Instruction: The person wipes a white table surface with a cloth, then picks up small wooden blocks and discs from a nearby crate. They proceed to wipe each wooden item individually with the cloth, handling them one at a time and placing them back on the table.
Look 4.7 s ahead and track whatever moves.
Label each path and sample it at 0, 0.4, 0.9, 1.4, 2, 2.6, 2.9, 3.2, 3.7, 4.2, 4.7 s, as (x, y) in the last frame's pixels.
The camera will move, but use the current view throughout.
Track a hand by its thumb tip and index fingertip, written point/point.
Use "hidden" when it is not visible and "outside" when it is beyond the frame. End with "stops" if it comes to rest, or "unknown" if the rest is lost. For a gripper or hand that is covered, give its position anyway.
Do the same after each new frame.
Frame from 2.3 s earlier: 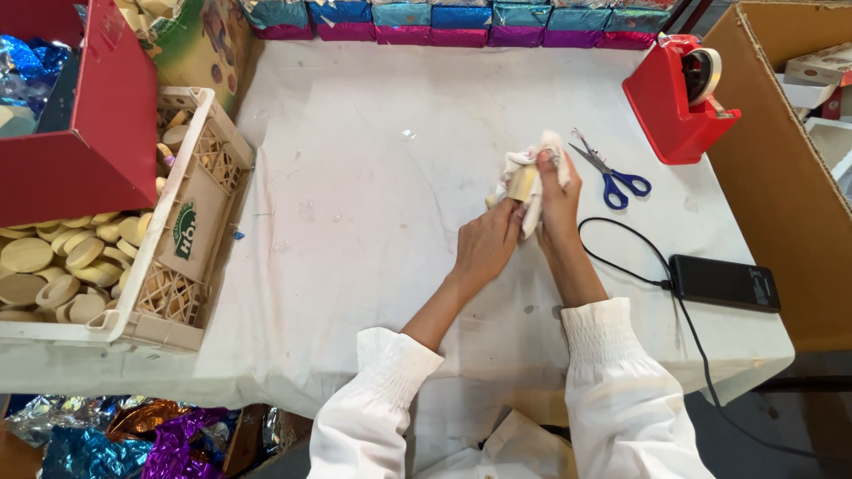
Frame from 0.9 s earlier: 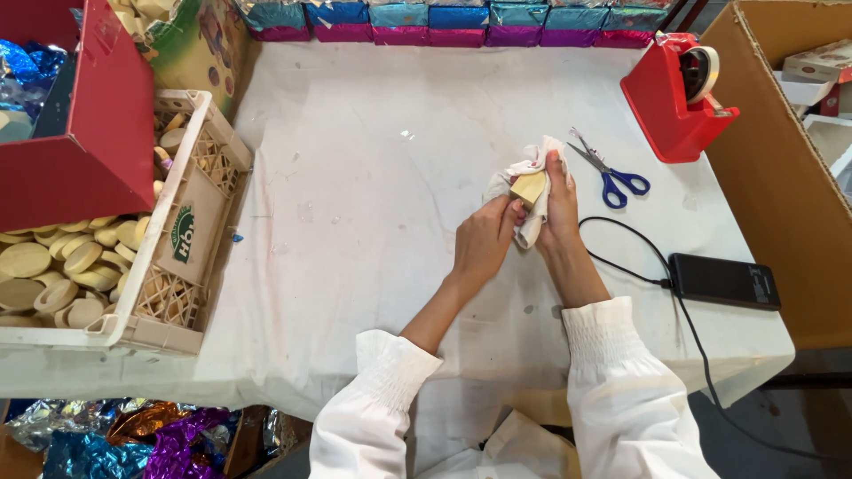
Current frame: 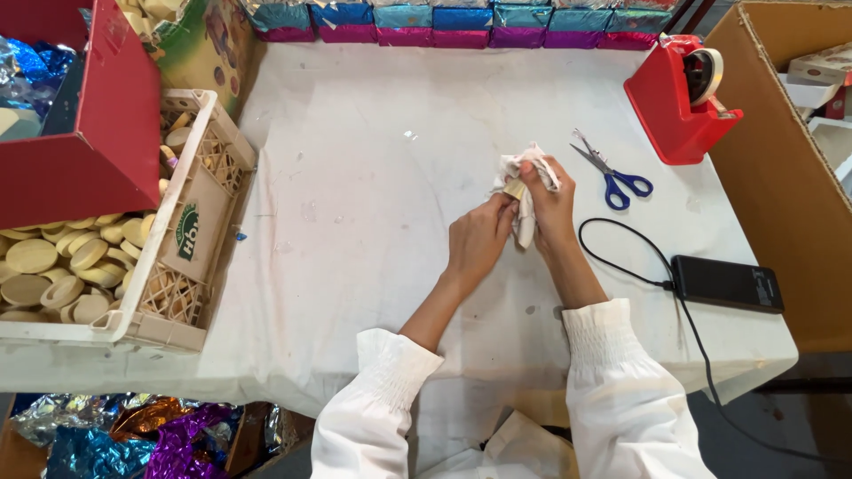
white cloth: (528, 180) (546, 184) (520, 181) (541, 188) (519, 181) (564, 175) (522, 179) (534, 184) (560, 180) (535, 181) (559, 169)
wooden dreidel block: (515, 190) (532, 201) (507, 191) (525, 204) (510, 187) (533, 192) (510, 178) (521, 190) (535, 194) (520, 193) (530, 186)
left hand: (513, 205)/(512, 206) (529, 220)/(520, 223) (486, 187)/(503, 209) (516, 201)/(519, 225) (502, 195)/(503, 210) (523, 207)/(519, 218) (506, 198)/(501, 203) (524, 211)/(513, 211) (529, 216)/(523, 220) (524, 218)/(516, 215) (525, 208)/(518, 210)
right hand: (526, 161)/(521, 164) (587, 151)/(552, 156) (524, 166)/(513, 167) (573, 150)/(538, 165) (520, 166)/(516, 162) (612, 154)/(574, 152) (546, 155)/(523, 136) (545, 153)/(533, 163) (598, 149)/(568, 153) (537, 158)/(531, 164) (600, 149)/(555, 145)

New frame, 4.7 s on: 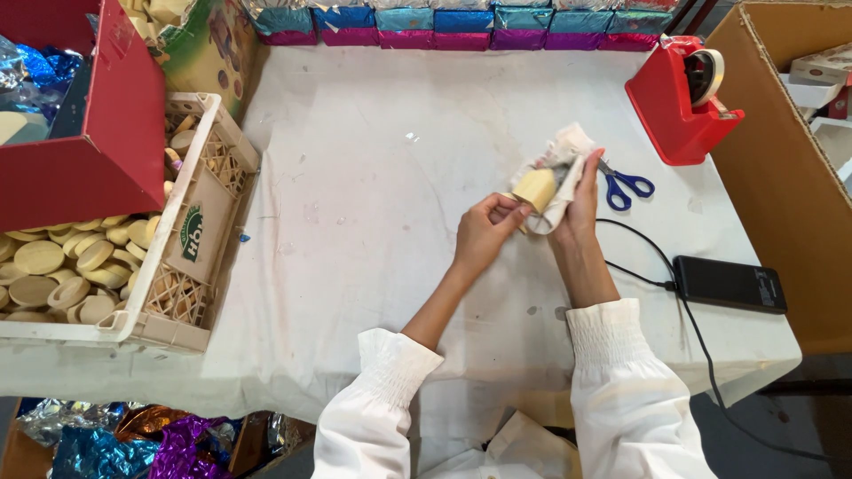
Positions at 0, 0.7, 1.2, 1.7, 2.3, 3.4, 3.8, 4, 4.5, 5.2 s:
white cloth: (563, 170) (557, 179) (553, 159) (560, 179) (547, 176) (548, 170) (539, 184) (545, 187) (577, 189) (549, 186)
wooden dreidel block: (534, 188) (542, 192) (526, 178) (543, 201) (541, 192) (521, 172) (526, 192) (532, 194) (545, 208) (537, 199)
left hand: (529, 209)/(521, 212) (537, 221)/(537, 225) (524, 205)/(518, 209) (540, 231)/(529, 228) (522, 207)/(530, 226) (508, 194)/(512, 204) (524, 217)/(524, 214) (529, 219)/(527, 220) (527, 216)/(523, 221) (519, 207)/(530, 231)
right hand: (604, 151)/(559, 147) (585, 150)/(560, 158) (583, 144)/(548, 137) (585, 146)/(564, 163) (574, 162)/(526, 185) (597, 158)/(534, 143) (539, 159)/(535, 162) (554, 153)/(545, 161) (612, 151)/(589, 166) (575, 154)/(545, 173)

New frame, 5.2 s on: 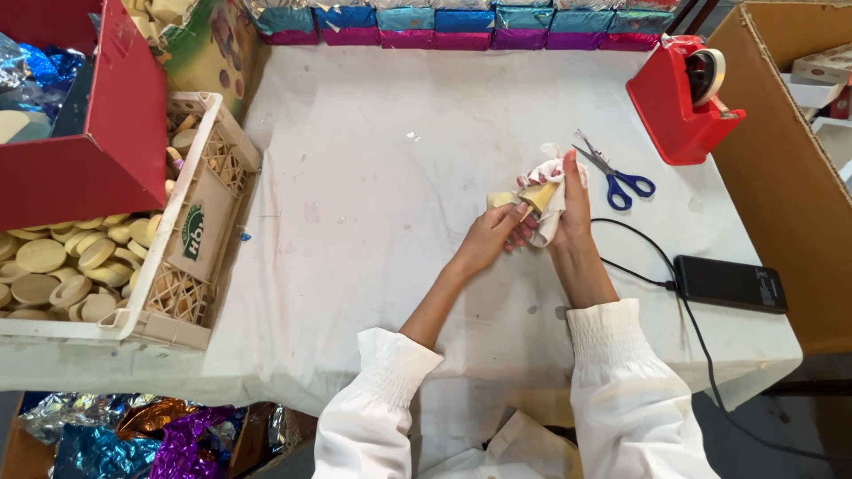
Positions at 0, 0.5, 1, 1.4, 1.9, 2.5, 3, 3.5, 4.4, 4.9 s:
white cloth: (551, 184) (561, 187) (557, 187) (570, 191) (546, 177) (564, 174) (530, 183) (549, 187) (527, 180) (582, 173)
wooden dreidel block: (539, 197) (545, 203) (545, 200) (541, 204) (533, 188) (541, 199) (519, 189) (537, 207) (546, 209) (551, 210)
left hand: (521, 205)/(532, 228) (531, 211)/(537, 233) (530, 207)/(528, 223) (523, 195)/(520, 212) (521, 199)/(516, 207) (534, 215)/(528, 227) (517, 215)/(517, 211) (537, 227)/(524, 229) (518, 223)/(515, 219) (537, 223)/(524, 227)
right hand: (578, 151)/(547, 170) (592, 149)/(570, 178) (591, 149)/(560, 174) (609, 150)/(584, 183) (572, 150)/(544, 150) (597, 149)/(565, 151) (534, 163)/(527, 158) (564, 150)/(548, 159) (520, 166)/(520, 165) (602, 146)/(589, 153)

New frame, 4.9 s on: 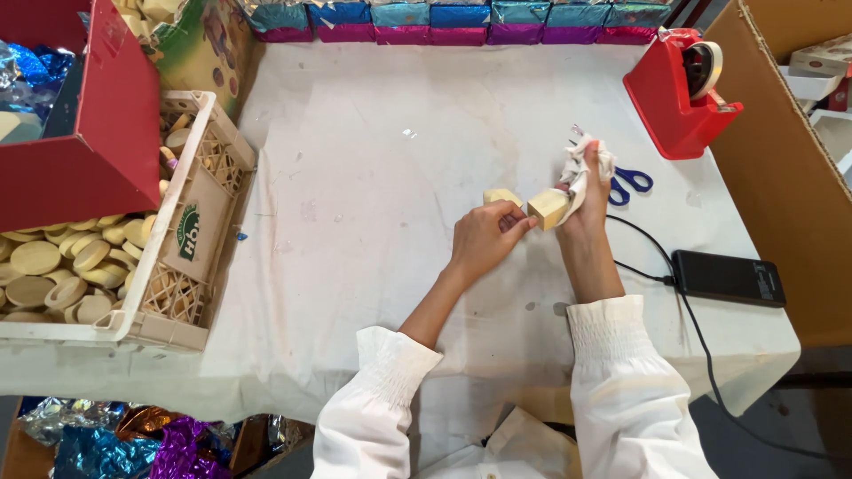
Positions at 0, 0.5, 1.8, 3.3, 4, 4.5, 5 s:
white cloth: (579, 170) (555, 181) (529, 170) (556, 168) (565, 185) (536, 177) (526, 165)
wooden dreidel block: (549, 208) (472, 164) (461, 181) stops
wooden dreidel block: (501, 198) (501, 198) (510, 181) (536, 189) (541, 203) (524, 193) (509, 188)
left hand: (534, 221)/(522, 225) (468, 171)/(466, 191) (519, 206)/(512, 209) (516, 204)/(514, 208) (522, 203)/(521, 219) (522, 206)/(519, 219) (492, 185)/(502, 212)
right hand: (598, 143)/(586, 150) (570, 146)/(565, 146) (527, 159)/(527, 154) (595, 141)/(553, 140) (607, 153)/(567, 158) (543, 155)/(537, 166) (519, 170)/(527, 146)

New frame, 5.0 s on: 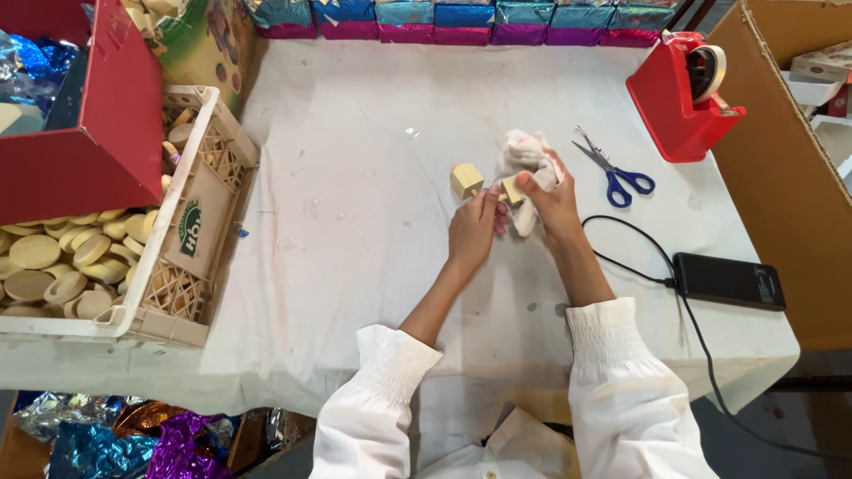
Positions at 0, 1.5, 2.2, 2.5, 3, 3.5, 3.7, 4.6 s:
white cloth: (530, 166) (565, 174) (535, 184) (543, 186) (527, 174) (557, 180) (517, 180) (540, 177)
wooden dreidel block: (514, 189) (530, 195) (521, 190) (517, 188) (511, 184) (526, 201) (508, 191) (518, 194)
left hand: (495, 186)/(505, 213) (511, 193)/(518, 215) (511, 202)/(513, 220) (522, 203)/(520, 226) (501, 189)/(503, 209) (502, 191)/(510, 216) (488, 186)/(498, 203) (500, 188)/(509, 213)
right hand: (523, 170)/(531, 147) (608, 149)/(578, 152) (530, 162)/(537, 163) (555, 152)/(553, 152) (521, 166)/(523, 162) (591, 152)/(566, 156) (504, 182)/(509, 167) (567, 149)/(544, 149)

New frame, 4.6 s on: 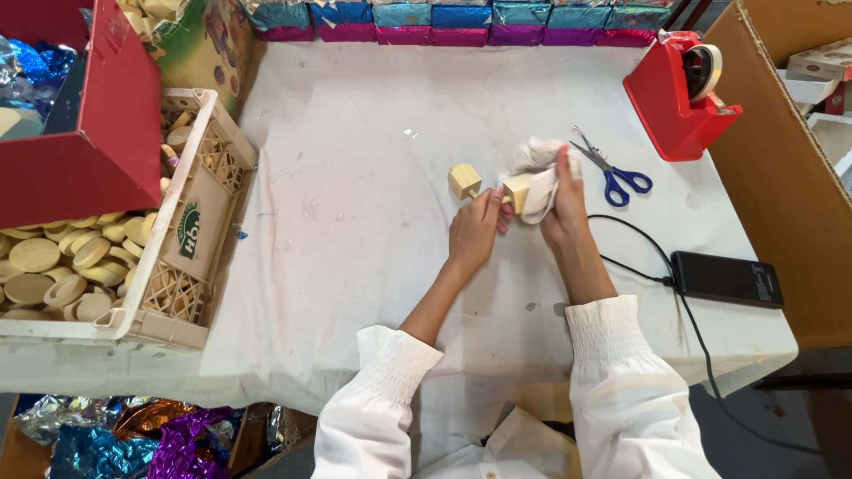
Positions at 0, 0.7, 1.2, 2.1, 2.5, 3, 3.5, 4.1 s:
wooden dreidel block: (516, 193) (527, 205) (516, 196) (521, 187) (538, 202) (529, 197) (520, 191) (520, 194)
left hand: (499, 187)/(508, 212) (512, 199)/(517, 223) (502, 194)/(508, 212) (524, 206)/(514, 207) (529, 217)/(518, 218) (502, 193)/(504, 200) (509, 194)/(511, 211) (513, 193)/(515, 217)
right hand: (565, 148)/(542, 148) (583, 151)/(565, 162) (524, 170)/(525, 180) (529, 165)/(534, 163) (583, 147)/(564, 147) (524, 167)/(520, 148) (564, 148)/(547, 145) (557, 153)/(549, 150)

